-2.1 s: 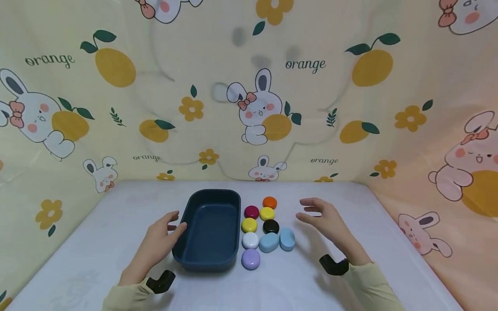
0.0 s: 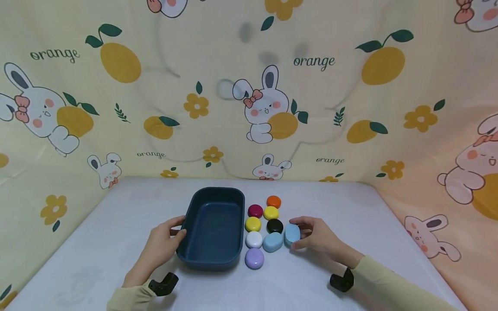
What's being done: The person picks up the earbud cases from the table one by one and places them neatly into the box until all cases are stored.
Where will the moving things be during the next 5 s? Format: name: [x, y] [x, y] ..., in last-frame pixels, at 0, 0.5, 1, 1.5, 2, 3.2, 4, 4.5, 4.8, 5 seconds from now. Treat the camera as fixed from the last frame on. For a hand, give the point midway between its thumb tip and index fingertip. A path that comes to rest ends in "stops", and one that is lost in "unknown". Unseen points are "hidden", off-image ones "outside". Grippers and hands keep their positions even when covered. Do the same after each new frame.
light blue oval earbud case: [292, 234] [268, 207] [225, 195] [211, 203] [209, 205] [203, 213] stops
right hand: [294, 233] [270, 207] [229, 194] [215, 203] [213, 205] [216, 189] [252, 183] [279, 192] [284, 204] [285, 209]

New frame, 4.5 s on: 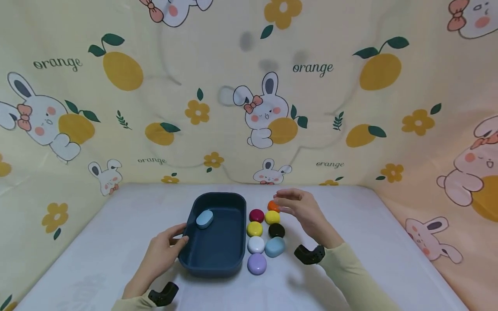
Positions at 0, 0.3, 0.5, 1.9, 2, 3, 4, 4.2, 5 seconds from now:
black round earbud case: [276, 231] [276, 231] [276, 231] [276, 231] [276, 231] [276, 230] [281, 222] [278, 215] [225, 200]
right hand: [280, 197] [285, 208] [286, 213] [285, 224] [285, 225] [282, 229] [285, 222] [282, 215] [231, 200]

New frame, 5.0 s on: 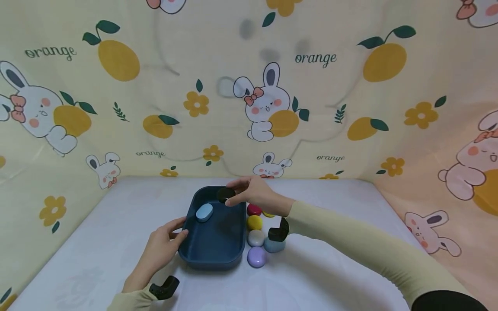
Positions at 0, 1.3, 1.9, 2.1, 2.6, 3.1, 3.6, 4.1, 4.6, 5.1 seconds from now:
black round earbud case: [226, 194] [219, 207] [219, 215] stops
right hand: [231, 195] [224, 207] [226, 205] [230, 200] [257, 181] [280, 177] [289, 180] [287, 185] [284, 190] [282, 191]

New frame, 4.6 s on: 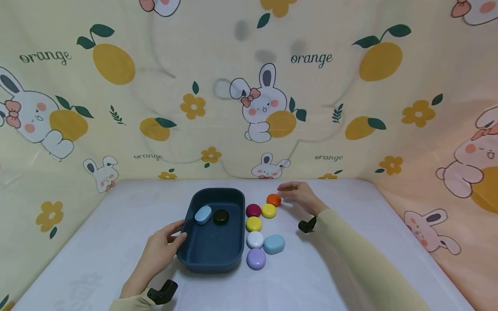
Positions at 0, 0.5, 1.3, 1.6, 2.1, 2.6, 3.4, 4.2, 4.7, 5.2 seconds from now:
orange round earbud case: [273, 200] [273, 200] [273, 200] [273, 200] [275, 199] [259, 191] [201, 250] [195, 257] stops
right hand: [283, 190] [281, 192] [279, 196] [278, 198] [280, 197] [263, 192] [205, 247] [230, 211] [271, 192] [280, 197]

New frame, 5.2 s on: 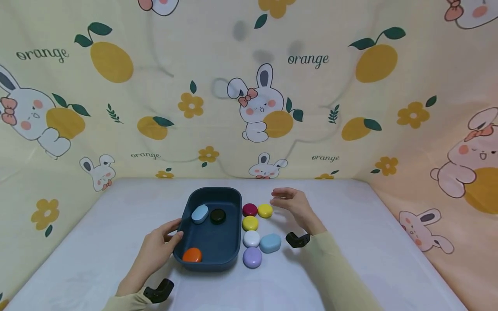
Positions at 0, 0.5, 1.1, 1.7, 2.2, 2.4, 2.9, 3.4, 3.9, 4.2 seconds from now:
yellow round earbud case: [265, 211] [265, 211] [265, 211] [265, 211] [271, 205] [271, 196] [231, 210] [204, 237] [197, 238] [194, 237]
right hand: [277, 196] [273, 202] [272, 210] [271, 210] [276, 205] [275, 197] [236, 210] [209, 235] [203, 235] [207, 225]

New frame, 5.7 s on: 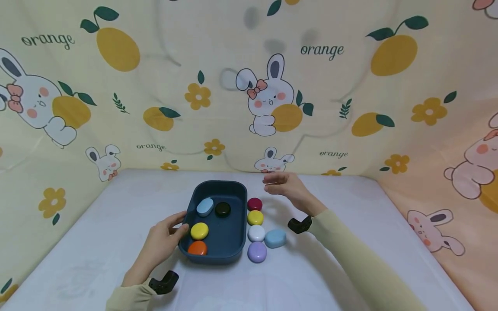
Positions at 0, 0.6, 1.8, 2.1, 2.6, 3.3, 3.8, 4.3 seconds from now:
magenta round earbud case: [254, 204] [254, 204] [255, 204] [255, 205] [255, 205] [255, 203] [262, 198] [263, 190]
right hand: [269, 183] [267, 193] [261, 199] [260, 200] [260, 203] [260, 202] [265, 197] [267, 189]

